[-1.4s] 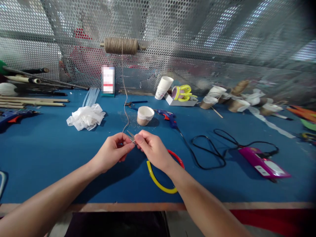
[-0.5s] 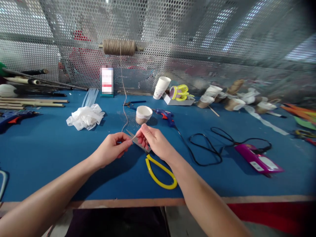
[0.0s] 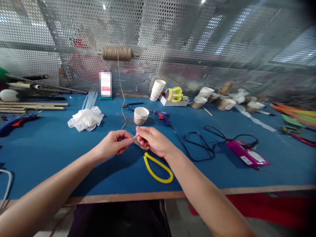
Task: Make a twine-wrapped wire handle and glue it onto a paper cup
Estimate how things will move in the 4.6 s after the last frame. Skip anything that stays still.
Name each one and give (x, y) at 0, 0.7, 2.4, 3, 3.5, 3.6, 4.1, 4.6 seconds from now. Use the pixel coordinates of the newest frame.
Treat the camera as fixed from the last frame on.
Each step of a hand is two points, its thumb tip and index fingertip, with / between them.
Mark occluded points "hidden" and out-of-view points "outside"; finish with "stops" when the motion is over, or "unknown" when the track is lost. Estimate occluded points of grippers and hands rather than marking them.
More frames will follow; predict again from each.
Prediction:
twine-wrapped wire handle: (135, 137) (121, 127) (130, 132) (129, 133) (127, 132) (127, 132) (127, 131) (128, 128)
red and yellow scissors: (147, 151) (162, 144) (164, 138) stops
left hand: (134, 137)/(130, 142) (123, 129)/(118, 132) (132, 132)/(130, 138) (128, 130)/(127, 139) (124, 132)/(125, 133) (125, 133)/(124, 133) (125, 132)/(122, 134) (127, 133)/(127, 141)
right hand: (137, 123)/(140, 137) (160, 147)/(156, 143) unknown

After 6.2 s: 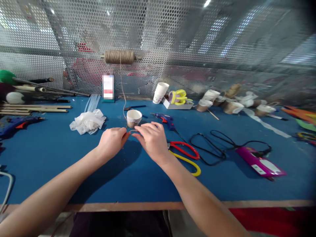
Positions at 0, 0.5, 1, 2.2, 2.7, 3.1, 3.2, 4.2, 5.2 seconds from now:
twine-wrapped wire handle: (132, 130) (133, 128) (133, 129) (134, 136) (132, 127) (131, 144) (134, 142) (135, 139) (135, 125)
left hand: (129, 133)/(123, 140) (129, 132)/(124, 141) (130, 131)/(132, 139) (126, 137)/(126, 145) (127, 131)/(128, 133) (131, 134)/(129, 149) (134, 136)/(130, 149) (132, 131)/(131, 145) (129, 136)/(130, 142)
right hand: (134, 131)/(136, 131) (138, 129)/(138, 133) (138, 129)/(137, 129) (147, 141)/(138, 147) (141, 131)/(144, 142) (132, 143)/(137, 151) (134, 138)/(136, 149) (139, 133)/(141, 144) (141, 129)/(138, 132)

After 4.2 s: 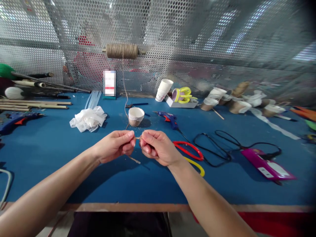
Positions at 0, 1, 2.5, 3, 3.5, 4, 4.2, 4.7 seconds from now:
twine-wrapped wire handle: (137, 138) (138, 124) (136, 126) (138, 132) (135, 137) (135, 133) (136, 130) (136, 128)
left hand: (134, 130)/(133, 145) (130, 135)/(132, 141) (128, 131)/(128, 138) (132, 136)/(131, 143) (136, 140)/(130, 144) (138, 144)/(132, 145) (136, 142)/(131, 143) (136, 141)/(131, 140)
right hand: (142, 132)/(143, 144) (143, 128)/(140, 130) (146, 125)/(144, 132) (145, 125)/(149, 134) (138, 134)/(140, 140) (137, 132)/(140, 139) (139, 130)/(140, 138) (142, 128)/(142, 135)

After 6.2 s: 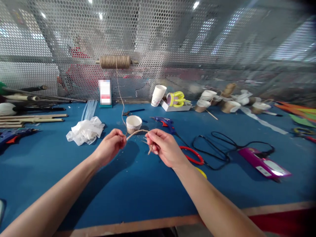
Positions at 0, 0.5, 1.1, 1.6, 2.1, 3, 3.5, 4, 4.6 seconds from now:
twine-wrapped wire handle: (140, 131) (144, 129) (146, 133) (144, 135) (144, 133) (141, 133) (133, 126) (119, 108) (137, 108)
left hand: (125, 139)/(124, 136) (136, 138)/(135, 145) (138, 148)/(139, 147) (139, 140)/(139, 147) (136, 135)/(141, 146) (133, 144)/(140, 147) (130, 141)/(127, 141) (122, 116)/(121, 117) (135, 113)/(135, 115)
right hand: (148, 132)/(147, 138) (148, 130)/(148, 136) (150, 132)/(150, 139) (151, 135)/(148, 145) (153, 132)/(152, 144) (154, 139)/(152, 148) (156, 135)/(149, 131) unknown

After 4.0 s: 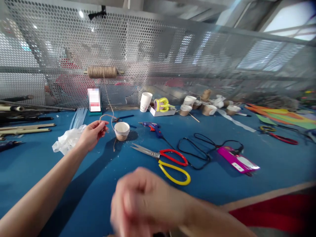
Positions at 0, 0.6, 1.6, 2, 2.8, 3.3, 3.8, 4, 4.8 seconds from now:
twine-wrapped wire handle: (105, 115) (124, 114) (123, 118) (123, 119) (126, 119) (129, 133) (128, 136) (127, 136) (128, 134)
red and yellow scissors: (157, 155) (157, 155) (157, 155) (157, 155) (156, 155) (164, 153) stops
twine-wrapped paper cup: (122, 131) (122, 131) (122, 131) (122, 131) (125, 134) (128, 146) stops
blue hot glue gun: (154, 127) (154, 127) (154, 127) (154, 127) (154, 127) (154, 127) (154, 127) (152, 127) (142, 130)
left hand: (108, 122)/(108, 124) (122, 119)/(122, 121) (119, 123)/(121, 123) (118, 124)/(120, 124) (128, 139)/(123, 122) (130, 158)/(128, 133) (129, 156)/(128, 130) (130, 157)/(128, 133) (132, 134)/(130, 138)

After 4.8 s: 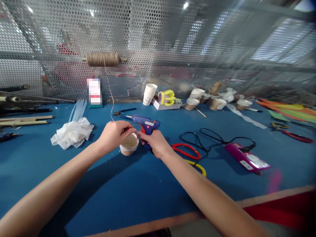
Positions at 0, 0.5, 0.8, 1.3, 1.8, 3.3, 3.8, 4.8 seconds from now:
twine-wrapped wire handle: (131, 128) (119, 122) (116, 131) (121, 132) (120, 132) (121, 132) (120, 132) (115, 130)
blue hot glue gun: (147, 124) (158, 121) (166, 129) (164, 134) (163, 134) (165, 134) (162, 139) (168, 137)
left hand: (134, 129)/(133, 133) (119, 121)/(118, 129) (117, 133)/(119, 132) (122, 133)/(123, 134) (122, 134)/(123, 135) (123, 134)/(124, 136) (123, 134)/(124, 135) (113, 125)/(113, 127)
right hand: (136, 132)/(140, 134) (145, 127)/(145, 128) (154, 135)/(153, 136) (153, 139)/(159, 154) (152, 140)/(153, 146) (154, 141)/(156, 142) (152, 143)/(154, 143) (155, 139)/(158, 147)

